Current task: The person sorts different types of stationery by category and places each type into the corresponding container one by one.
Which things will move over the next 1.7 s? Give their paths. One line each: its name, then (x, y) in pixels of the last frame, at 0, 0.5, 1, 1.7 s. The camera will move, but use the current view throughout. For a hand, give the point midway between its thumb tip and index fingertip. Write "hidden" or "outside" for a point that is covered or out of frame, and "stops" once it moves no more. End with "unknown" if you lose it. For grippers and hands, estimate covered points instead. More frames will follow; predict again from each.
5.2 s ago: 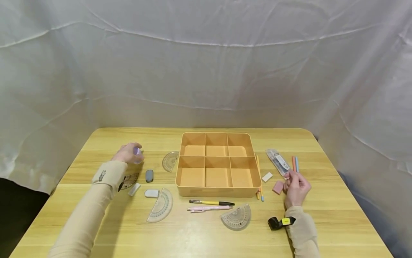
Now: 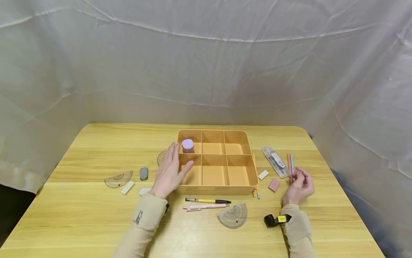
right hand: (298, 169) (301, 165) (285, 150) (268, 146)

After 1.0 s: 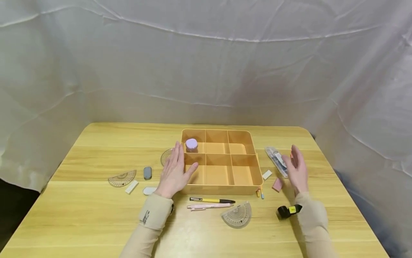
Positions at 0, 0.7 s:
right hand: (289, 150) (272, 146)

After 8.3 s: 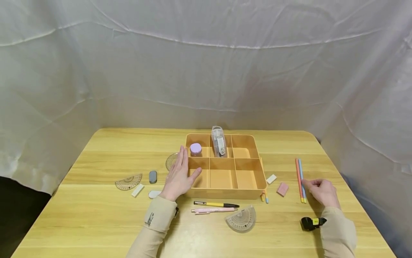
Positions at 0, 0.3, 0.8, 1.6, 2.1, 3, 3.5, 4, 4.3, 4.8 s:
blue pencil: (303, 180) (303, 180) (303, 180) (303, 182) (305, 181) (306, 163) (288, 148) (262, 153) (256, 155) (251, 157)
right hand: (307, 182) (307, 183) (306, 185) (305, 186) (308, 185) (310, 167) (291, 152) (266, 152) (259, 155) (253, 158)

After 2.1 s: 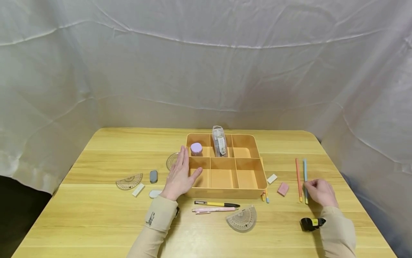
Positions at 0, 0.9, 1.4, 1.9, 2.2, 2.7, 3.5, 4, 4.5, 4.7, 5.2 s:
blue pencil: (306, 181) (306, 162) (288, 148) (262, 153) (257, 154) (251, 157) (245, 154) stops
right hand: (308, 185) (310, 167) (292, 152) (266, 152) (260, 154) (254, 158) (252, 158) (284, 155) (304, 175) (303, 177) (301, 179)

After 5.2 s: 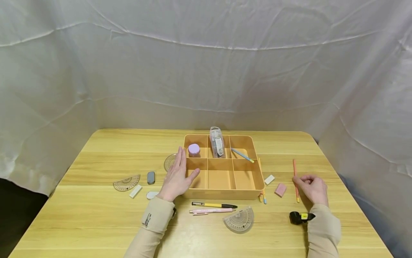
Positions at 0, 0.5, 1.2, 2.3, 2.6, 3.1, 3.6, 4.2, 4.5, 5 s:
coral red pencil: (296, 181) (296, 181) (296, 181) (298, 181) (303, 174) (304, 164) (297, 156) (280, 151) (264, 154) (251, 157)
right hand: (298, 179) (298, 180) (297, 182) (300, 181) (303, 175) (307, 167) (299, 159) (285, 154) (270, 155) (258, 157)

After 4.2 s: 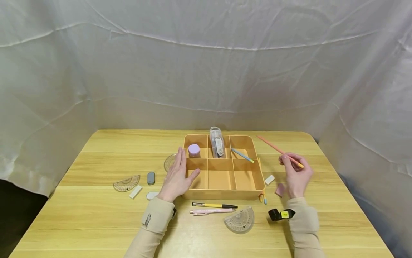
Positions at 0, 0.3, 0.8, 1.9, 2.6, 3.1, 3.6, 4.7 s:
coral red pencil: (281, 151) (264, 154) (251, 157) stops
yellow pencil with blue eraser: (263, 181) (263, 181) (263, 181) (263, 181) (263, 182) (264, 183) (265, 184) (266, 170)
right hand: (285, 154) (270, 155) (259, 157) (266, 174) (266, 179) (267, 180) (267, 180) (268, 168)

